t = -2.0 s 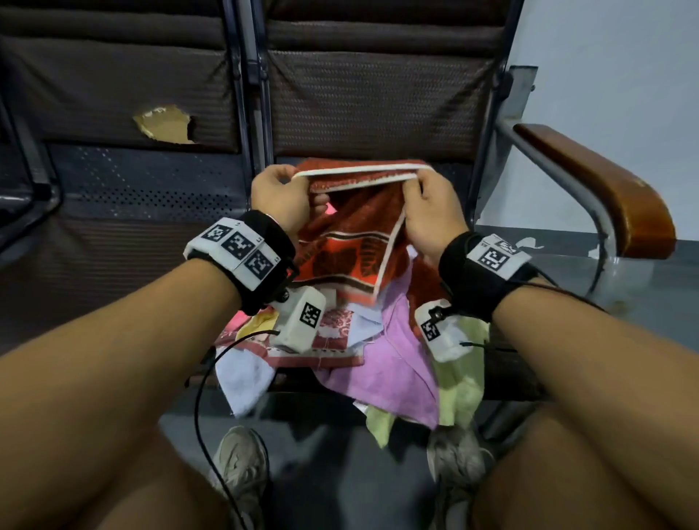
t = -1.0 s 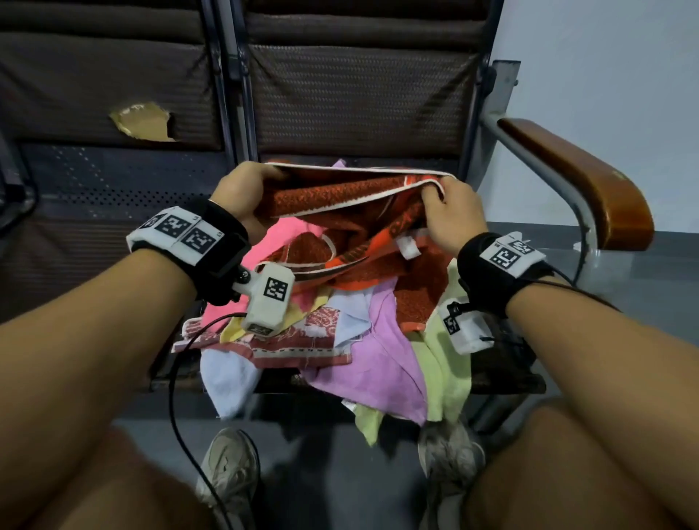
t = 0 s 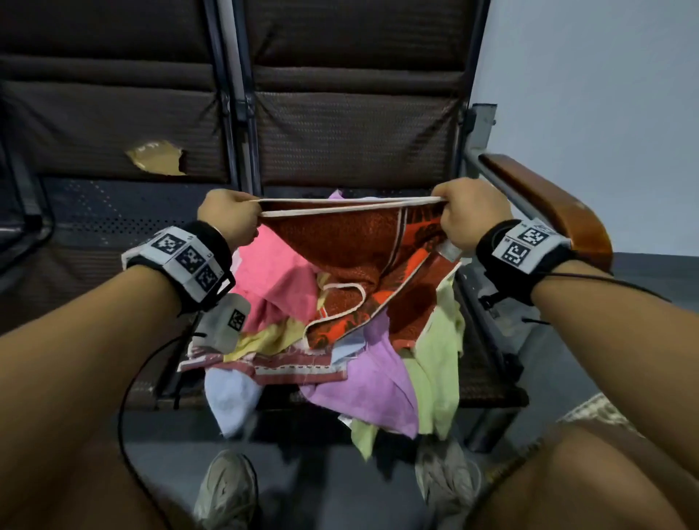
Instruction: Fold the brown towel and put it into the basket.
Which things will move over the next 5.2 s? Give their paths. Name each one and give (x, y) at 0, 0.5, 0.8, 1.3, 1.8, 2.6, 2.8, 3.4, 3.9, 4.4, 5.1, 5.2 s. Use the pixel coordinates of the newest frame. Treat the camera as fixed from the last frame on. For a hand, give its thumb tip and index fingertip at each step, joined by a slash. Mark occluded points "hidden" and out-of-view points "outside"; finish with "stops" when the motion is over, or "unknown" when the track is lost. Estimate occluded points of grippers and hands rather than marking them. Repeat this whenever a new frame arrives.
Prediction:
brown towel with white edging: (360, 254) (374, 200) (368, 243) (376, 235) (393, 241) (363, 257) (360, 326) (359, 295) (358, 296) (361, 312) (381, 295) (387, 294)
left hand: (251, 210)/(270, 210) (256, 73)/(267, 97) (273, 130)/(270, 144) (400, 124)/(399, 152) (357, 146)/(366, 149) (326, 259)/(332, 259) (325, 327)/(332, 329) (333, 267)/(325, 263) (334, 336)/(343, 301) (336, 282)/(321, 283) (367, 269)/(357, 256) (380, 260)/(378, 244)
right hand: (453, 207)/(434, 213) (476, 108)/(481, 141) (456, 118)/(477, 156) (372, 93)/(370, 126) (385, 168)/(376, 178) (404, 271)/(411, 281) (404, 337)/(408, 345) (385, 270)/(395, 248) (374, 344)/(370, 305) (380, 300)/(381, 309) (379, 276)/(379, 253) (376, 269)/(376, 254)

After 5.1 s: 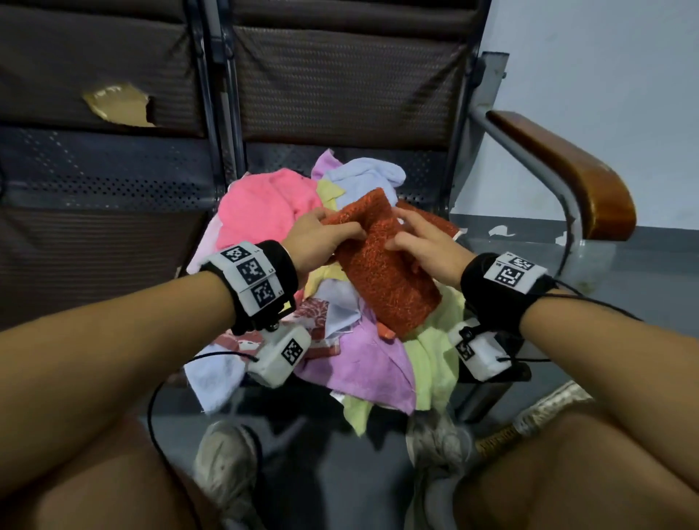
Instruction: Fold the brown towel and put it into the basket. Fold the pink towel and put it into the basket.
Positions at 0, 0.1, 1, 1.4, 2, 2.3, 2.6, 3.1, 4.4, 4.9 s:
brown towel with white edging: (384, 262) (394, 261) outside outside outside outside outside hidden hidden hidden
pink towel: (265, 210) (265, 210) (265, 210) (265, 210) (265, 210) (265, 210) (265, 210) (265, 210) (318, 237) (340, 261)
left hand: (364, 235)/(353, 221) (379, 224)/(378, 207) outside unknown
right hand: (378, 243)/(377, 218) (375, 234)/(374, 218) outside unknown

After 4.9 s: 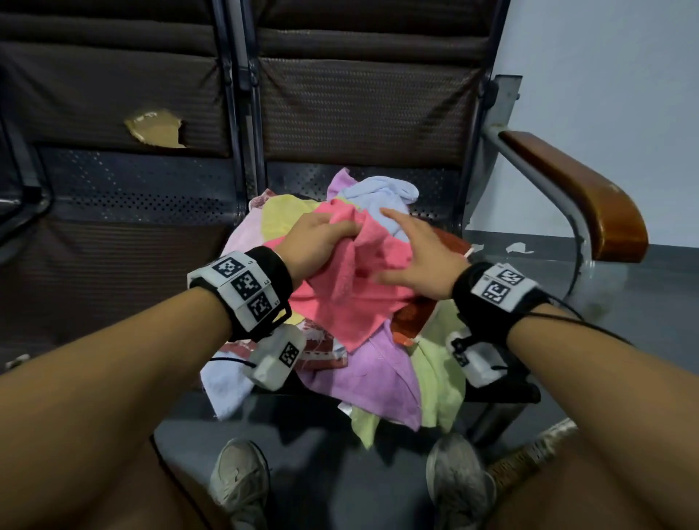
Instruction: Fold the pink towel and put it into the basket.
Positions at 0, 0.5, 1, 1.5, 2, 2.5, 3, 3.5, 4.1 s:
pink towel: (349, 275) (347, 289) (333, 279) (340, 278) (343, 278) (342, 266) (356, 262) (346, 259) (347, 273)
left hand: (358, 228)/(361, 240) (379, 283)/(378, 260) (304, 249)/(292, 207) (312, 228)/(318, 209) (299, 201)/(307, 201) (295, 197)/(299, 200) (355, 182)/(356, 189) (354, 205)/(311, 187) (319, 205)/(308, 212)
right hand: (377, 279)/(382, 216) (359, 260)/(360, 231) (367, 240)/(370, 240) (390, 240)/(395, 250) (395, 251)/(398, 269) (390, 264)/(399, 270) (337, 255)/(346, 269) (369, 194)/(352, 209) (395, 232)/(394, 246)

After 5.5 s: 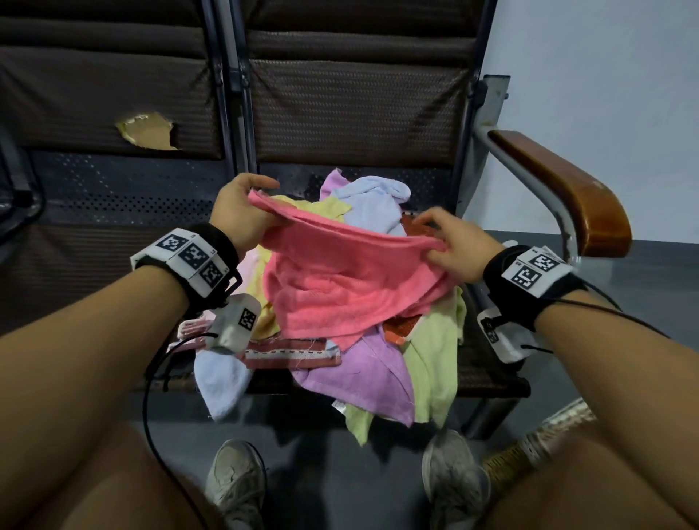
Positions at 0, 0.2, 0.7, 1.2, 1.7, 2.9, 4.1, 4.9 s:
pink towel: (347, 271) (353, 275) (349, 277) (350, 257) (365, 220) (381, 207) (362, 300) (357, 271)
left hand: (291, 215)/(279, 191) (299, 219)/(297, 221) (299, 219)/(278, 222) (290, 202)/(282, 190) (272, 112)/(258, 111) (331, 124)/(348, 87) (313, 319)/(319, 321) (331, 320)/(334, 282)
right hand: (426, 253)/(415, 237) (432, 239)/(442, 258) (436, 273)/(434, 289) (468, 217)/(440, 227) (477, 104)/(477, 132) (399, 124)/(368, 108) (404, 329)/(411, 333) (376, 320)/(376, 294)

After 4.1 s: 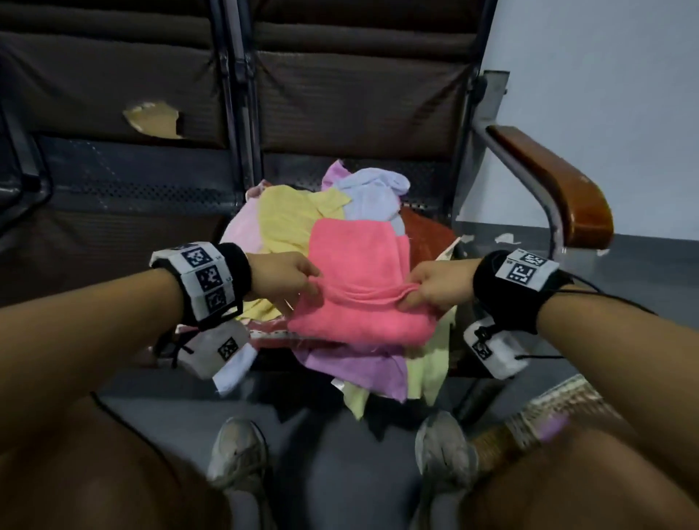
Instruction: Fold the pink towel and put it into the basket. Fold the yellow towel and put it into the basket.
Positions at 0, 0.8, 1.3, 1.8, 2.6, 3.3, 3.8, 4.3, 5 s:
pink towel: (360, 284) (356, 258) (361, 278) (363, 281) (426, 263) (604, 445) (574, 448) (608, 446) hidden
left hand: (314, 302)/(320, 304) (331, 303)/(335, 269) (319, 251)/(316, 261) (335, 260)/(321, 281) (414, 293)/(410, 279) (586, 435)/(571, 431) (576, 428)/(572, 439) (598, 357)/(591, 362) (337, 295)/(329, 262)
right hand: (399, 312)/(406, 316) (373, 304)/(373, 280) (392, 260)/(404, 277) (388, 269)/(394, 275) (449, 242)/(440, 237) (632, 434)/(620, 432) (581, 436)/(570, 440) (577, 352)/(569, 366) (368, 282)/(367, 270)

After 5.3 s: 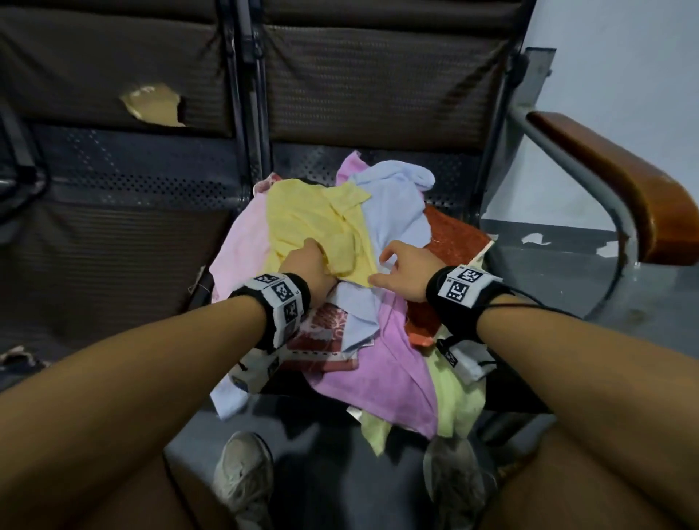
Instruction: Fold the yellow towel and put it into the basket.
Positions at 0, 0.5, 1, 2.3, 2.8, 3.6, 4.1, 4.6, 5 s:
yellow towel: (317, 227) (327, 232) (361, 263) (351, 258) (356, 252) (365, 226) (350, 248) (354, 257) (354, 258)
left hand: (333, 274)/(319, 261) (343, 249)/(316, 215) (354, 199)/(353, 225) (271, 193)/(281, 206) (342, 199)/(347, 188) (299, 157)/(305, 155) (267, 194)/(286, 181) (268, 219)/(268, 220) (256, 218)/(260, 212)
right hand: (369, 279)/(383, 261) (375, 231)/(372, 240) (364, 284)/(386, 272) (402, 224)/(410, 237) (364, 250)/(374, 253) (400, 209)/(398, 223) (398, 267)/(426, 282) (419, 261)/(445, 277) (443, 239)/(433, 252)

